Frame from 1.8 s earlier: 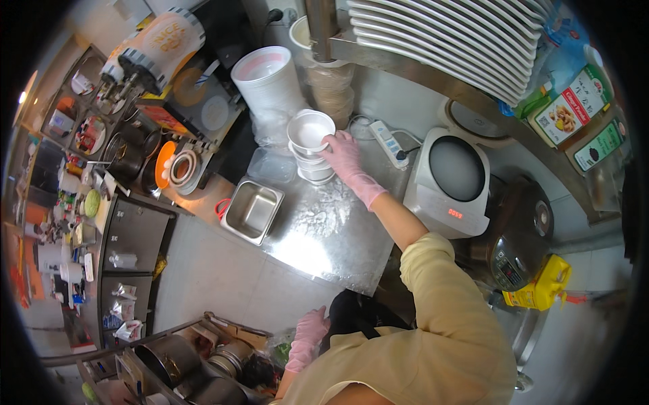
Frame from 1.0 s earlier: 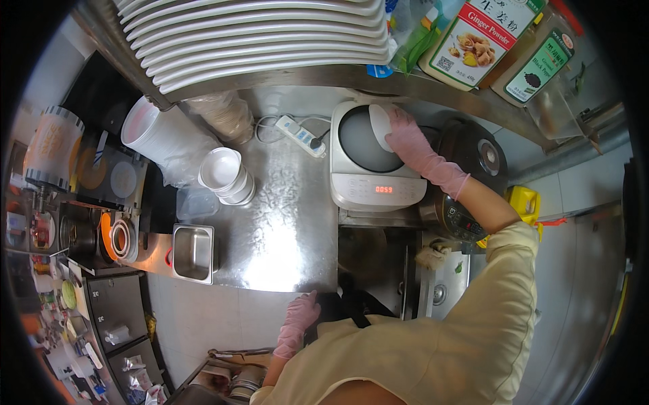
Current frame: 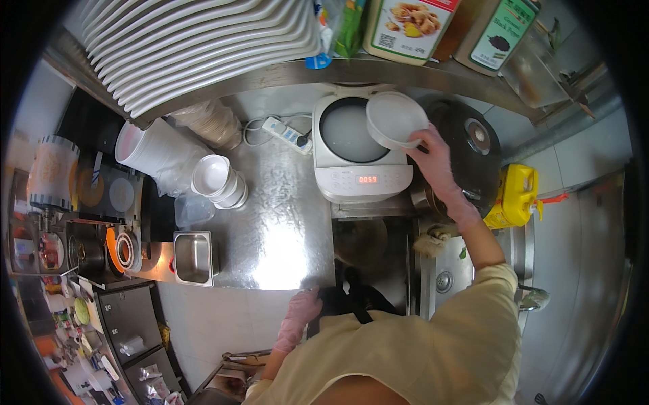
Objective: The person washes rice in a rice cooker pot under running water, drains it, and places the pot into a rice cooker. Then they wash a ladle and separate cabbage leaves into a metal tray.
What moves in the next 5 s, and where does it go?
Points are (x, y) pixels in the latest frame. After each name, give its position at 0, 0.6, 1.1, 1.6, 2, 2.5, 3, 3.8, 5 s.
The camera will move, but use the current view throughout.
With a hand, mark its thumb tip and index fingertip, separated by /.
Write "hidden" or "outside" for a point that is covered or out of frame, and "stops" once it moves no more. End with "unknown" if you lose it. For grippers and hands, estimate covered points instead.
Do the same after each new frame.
small white bowl: (396, 120) (523, 251) (468, 179) (382, 123) (382, 118) (504, 198) (486, 298) (482, 291) (268, 220)
white rice cooker lid: (355, 85) (355, 85) (355, 85) (355, 85) (355, 85) (355, 85) (348, 79) (362, 122) (355, 135)
left hand: (318, 300)/(316, 286) (342, 289)/(344, 278) (332, 295)/(334, 282) (320, 299)/(318, 285) (320, 299)/(318, 285) (296, 220)/(300, 207) (273, 47)/(264, 49) (339, 144)/(323, 140) (291, 295)/(294, 289)
right hand: (405, 148)/(410, 140) (509, 276)/(517, 274) (464, 210)/(474, 201) (398, 143)/(398, 133) (394, 135)/(397, 125) (503, 230)/(510, 224) (489, 311)/(478, 301) (482, 296)/(481, 298) (290, 237)/(289, 224)

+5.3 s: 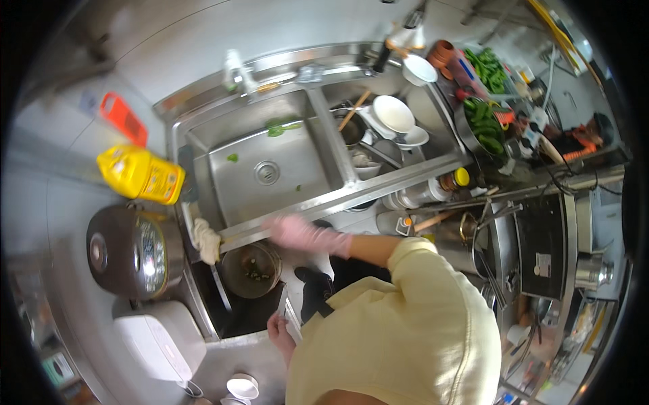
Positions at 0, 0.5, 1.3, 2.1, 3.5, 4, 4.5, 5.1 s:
metal mesh strainer with wire handle: (386, 154) (388, 149) (394, 99) (236, 200) (343, 85) (300, 107) (252, 107) (263, 114)
left hand: (281, 320)/(278, 313) (327, 218)/(327, 211) (337, 117)/(346, 124) (229, 214)/(234, 212) (232, 120)/(238, 116) (242, 115)/(255, 114) (231, 137)/(238, 131) (243, 146)/(244, 139)
right hand: (274, 236)/(268, 230) (396, 156)/(397, 158) (415, 115)/(412, 106) (286, 120)/(280, 109) (322, 116)/(309, 104) (276, 125)/(264, 114) (241, 137)/(234, 123) (245, 149)/(239, 131)

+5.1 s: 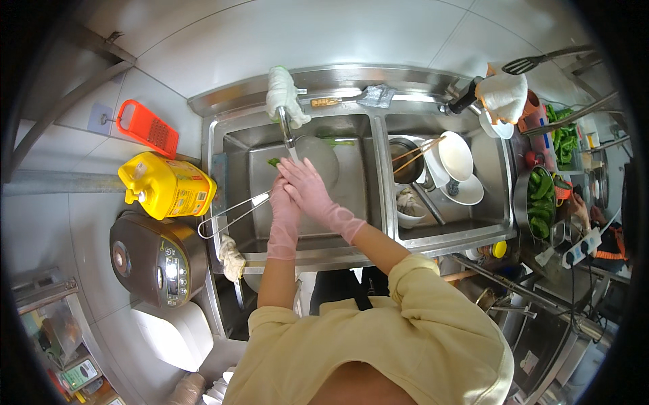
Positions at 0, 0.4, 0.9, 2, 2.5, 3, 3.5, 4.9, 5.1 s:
metal mesh strainer with wire handle: (311, 165) (293, 165) (309, 151) (287, 168) (286, 202) (292, 191) (313, 190) hidden hidden
left hand: (285, 177)/(287, 166) (267, 188)/(267, 166) (275, 163)/(275, 145) (263, 196)/(257, 178) (247, 209)/(259, 199) (265, 187)/(264, 185) (295, 168)/(296, 170) (556, 229)/(560, 221) (518, 249)/(526, 246)
right hand: (285, 185)/(282, 162) (316, 134)/(305, 135) (288, 170)/(280, 147) (331, 143)/(330, 141) (292, 130)/(294, 129) (330, 184)/(335, 170) (412, 211)/(404, 198) (439, 296)/(436, 294) (437, 306)/(435, 303)

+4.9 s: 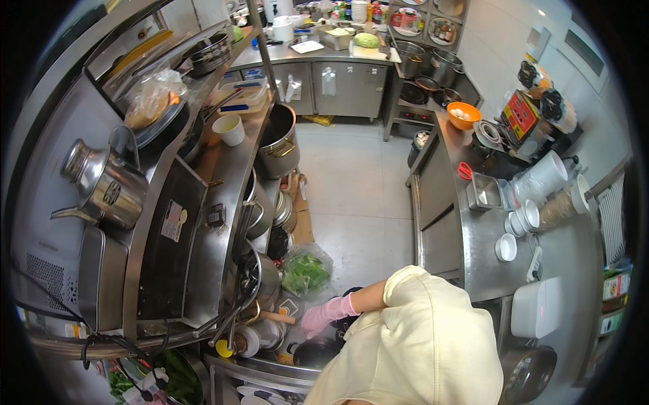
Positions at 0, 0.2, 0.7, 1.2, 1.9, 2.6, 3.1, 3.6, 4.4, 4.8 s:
square white plate: (306, 47) (306, 47) (306, 47) (306, 47) (306, 47) (307, 50) (309, 52) (408, 84) (356, 391) outside
left hand: (166, 372)/(159, 373) (217, 370)/(203, 365) (319, 251)/(328, 249) (326, 218)/(323, 222) (323, 91)/(323, 93) (296, 67)/(295, 69) (292, 66)/(293, 69) (384, 73)/(389, 76) (369, 375)/(362, 377) outside
right hand: (309, 339)/(308, 334) (311, 330)/(309, 324) (357, 213)/(354, 218) (359, 180)/(343, 154) (317, 74)/(298, 60) (342, 39)/(340, 37) (348, 62)/(350, 62) (374, 142)/(374, 150) (344, 212)/(337, 219) (353, 202)/(346, 204)

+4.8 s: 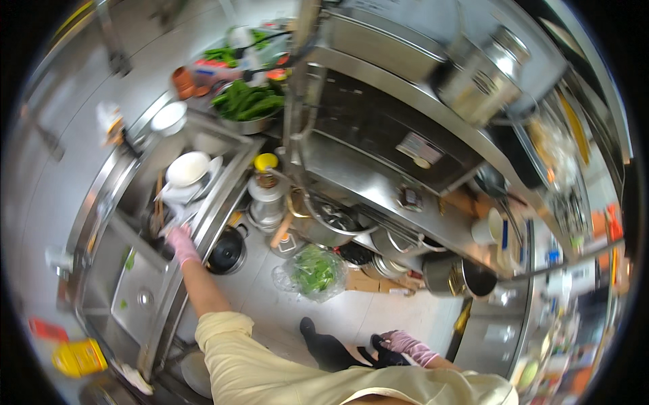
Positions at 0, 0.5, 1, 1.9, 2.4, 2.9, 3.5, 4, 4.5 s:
rectangular metal tray of cabbage: (541, 341) (541, 341) (541, 341) (544, 340) (547, 331) (548, 328) stops
pale cabbage chunk: (542, 345) (542, 345) (542, 345) (542, 345) (540, 340) (538, 337) (535, 339) (541, 332) (544, 323)
left hand: (173, 226)/(176, 224) (233, 245)/(235, 257) (394, 321)/(387, 319) (520, 325)/(520, 323) (535, 329)/(535, 324) (536, 329)/(535, 322) (536, 341)/(533, 337) (546, 330)/(542, 328) (546, 324)/(544, 323)
right hand: (381, 346)/(380, 337) (398, 354)/(398, 346) (440, 379)/(437, 379) (533, 337)/(531, 339) (536, 342)/(543, 337) (537, 342)/(541, 339) (538, 342)/(541, 340) (545, 334)/(546, 333) (550, 325)/(549, 327)

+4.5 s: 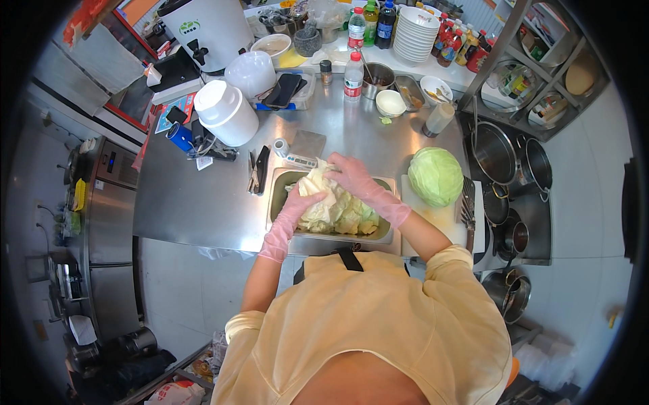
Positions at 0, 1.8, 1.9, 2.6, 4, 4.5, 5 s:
pale cabbage chunk: (319, 196) (334, 211) (333, 211) (330, 197) (314, 190) (315, 182) (321, 182)
left hand: (322, 191)/(318, 179) (314, 188)/(318, 190) (314, 187)/(317, 189) (305, 176)/(309, 179) (281, 175)/(291, 173) (281, 170)/(292, 165) (321, 184)/(309, 165)
right hand: (325, 177)/(328, 165) (333, 205)/(337, 189) (336, 208)/(338, 189) (338, 200)/(344, 185) (375, 180)/(375, 166) (327, 188)/(325, 175) (339, 183)/(332, 176)

